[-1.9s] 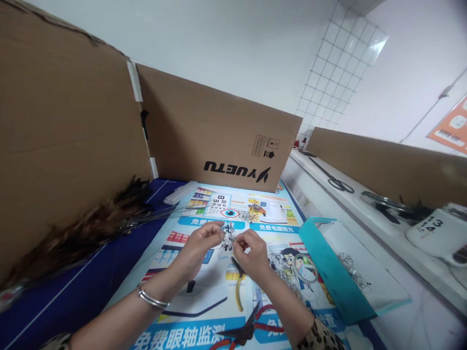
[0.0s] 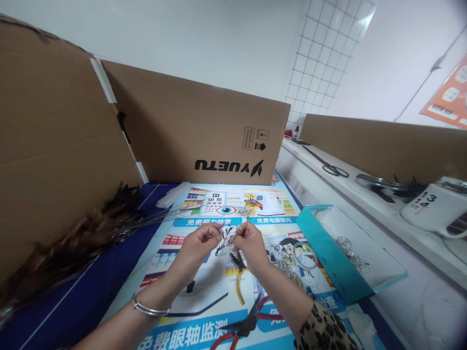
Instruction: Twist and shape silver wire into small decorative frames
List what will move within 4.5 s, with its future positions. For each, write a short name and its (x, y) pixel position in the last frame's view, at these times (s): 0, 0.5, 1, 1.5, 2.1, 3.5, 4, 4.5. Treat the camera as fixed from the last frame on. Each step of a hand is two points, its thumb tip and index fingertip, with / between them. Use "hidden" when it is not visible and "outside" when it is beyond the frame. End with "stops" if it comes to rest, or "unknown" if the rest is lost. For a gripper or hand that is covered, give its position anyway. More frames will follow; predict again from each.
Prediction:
tangled bunch of small silver wire pieces: (228, 238) (228, 237) (228, 238) (236, 236) (239, 235) (231, 237) (228, 237) (227, 238)
left hand: (222, 237)/(219, 240) (223, 238)/(221, 241) (224, 239)/(220, 242) (226, 244)/(225, 241) (232, 257)/(232, 227) (225, 251)/(227, 234) (227, 249)/(220, 242) (223, 248)/(218, 241)
right hand: (233, 238)/(239, 234) (234, 240)/(238, 232) (234, 242)/(238, 233) (248, 237)/(246, 228) (248, 236)/(246, 228) (236, 233)/(235, 227) stops

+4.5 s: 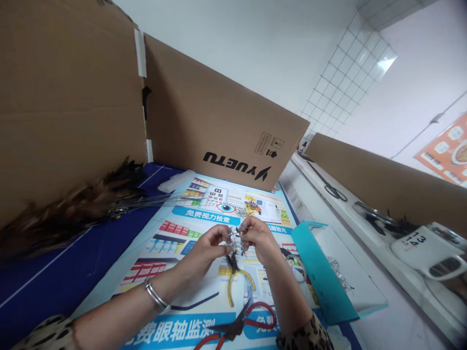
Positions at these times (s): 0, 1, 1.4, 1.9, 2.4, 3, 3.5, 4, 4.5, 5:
left hand: (232, 249)/(228, 241) (234, 245)/(227, 238) (231, 241)/(228, 230) (227, 241)/(219, 235) (225, 238)/(223, 238) (226, 242)/(224, 244) (227, 245)/(225, 252) (230, 248)/(226, 248) (226, 238)/(220, 235) (232, 228)/(226, 224)
right hand: (244, 238)/(245, 230) (244, 238)/(244, 230) (244, 238)/(244, 230) (245, 239)/(244, 231) (246, 240)/(245, 232) (247, 240)/(245, 232) (248, 240)/(247, 233) (247, 238)/(246, 232) (247, 239)/(247, 232) (250, 250)/(247, 224)

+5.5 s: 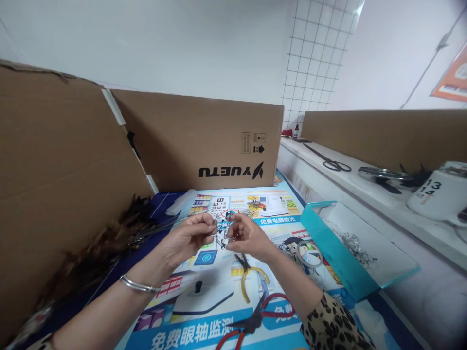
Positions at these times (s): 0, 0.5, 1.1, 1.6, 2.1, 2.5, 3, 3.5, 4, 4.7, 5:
tangled bunch of small silver wire pieces: (224, 229) (225, 231) (222, 238) stops
left hand: (216, 228)/(211, 225) (216, 231)/(210, 228) (212, 235)/(206, 234) (215, 236)/(210, 235) (216, 237)/(212, 236) (218, 238)/(214, 237) (217, 237)/(212, 236) stops
right hand: (226, 248)/(230, 220) (232, 241)/(237, 227) (233, 244)/(237, 231) (235, 240)/(238, 231) (233, 233)/(236, 229) (234, 234)/(237, 228) (232, 236)/(235, 229) (229, 237)/(233, 230) stops

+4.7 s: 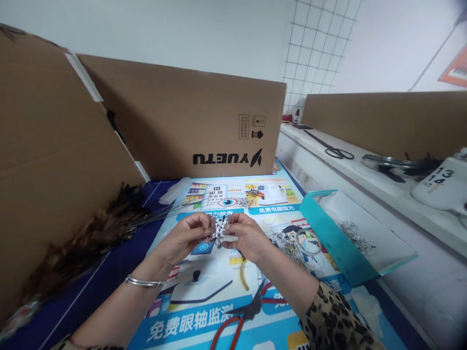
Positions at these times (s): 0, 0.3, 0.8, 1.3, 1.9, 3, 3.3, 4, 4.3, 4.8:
left hand: (212, 231)/(205, 230) (213, 230)/(206, 230) (214, 233)/(210, 233) (214, 233)/(210, 232) (217, 232)/(210, 233) (196, 243)/(193, 252) (201, 239)/(198, 247) (207, 239)/(201, 242) (208, 238)/(203, 241) (213, 236)/(206, 240)
right hand: (228, 229)/(231, 222) (227, 228)/(230, 222) (225, 231)/(228, 227) (227, 230)/(229, 226) (230, 226)/(236, 219) (227, 234)/(228, 234) (228, 230)/(234, 227) (229, 232)/(234, 226) (231, 232)/(234, 226) (235, 224)/(234, 218)

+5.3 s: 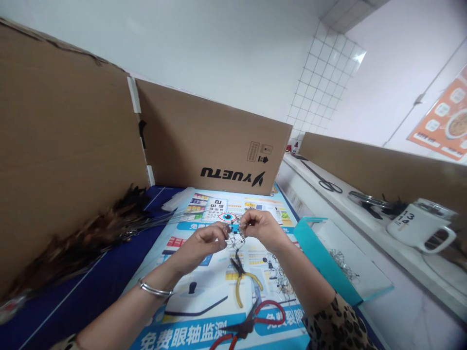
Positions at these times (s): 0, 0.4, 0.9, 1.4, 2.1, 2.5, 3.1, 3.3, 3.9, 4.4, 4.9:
tangled bunch of small silver wire pieces: (236, 232) (238, 234) (238, 236) (236, 238) (243, 235) (237, 229) (214, 227) stops
left hand: (226, 243)/(223, 247) (218, 242)/(218, 246) (223, 238)/(227, 228) (230, 242)/(230, 243) (230, 240)/(230, 237) (223, 242)/(226, 222) (209, 235)/(212, 223) (209, 236)/(209, 224) (207, 237)/(205, 225) (204, 236)/(205, 226) (210, 237)/(204, 223)
right hand: (245, 232)/(243, 229) (247, 232)/(245, 229) (244, 235)/(245, 231) (242, 237)/(243, 233) (250, 232)/(251, 227) (243, 228)/(241, 224) (220, 224)/(217, 220) (216, 225)/(213, 221) (215, 225)/(215, 218) stops

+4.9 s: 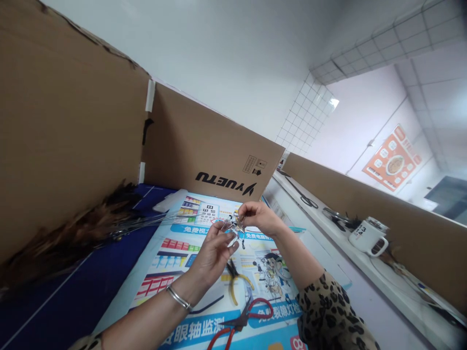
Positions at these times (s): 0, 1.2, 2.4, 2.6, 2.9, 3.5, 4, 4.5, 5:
tangled bunch of small silver wire pieces: (236, 227) (239, 224) (238, 227) (237, 224) (239, 228) (244, 233) (242, 237) (243, 233) (252, 236)
left hand: (233, 234)/(226, 223) (227, 228)/(227, 220) (232, 230)/(229, 226) (231, 228)/(227, 223) (231, 227)/(229, 223) (238, 235)/(236, 234) (238, 240)/(239, 239) (235, 232)/(232, 230) (238, 232)/(238, 233)
right hand: (241, 225)/(241, 219) (245, 224)/(245, 219) (244, 227)/(244, 222) (246, 226)/(247, 225) (250, 230)/(250, 234) (256, 236)/(253, 241) (247, 237)/(245, 243) (252, 234)/(254, 237) (259, 237)/(260, 242)

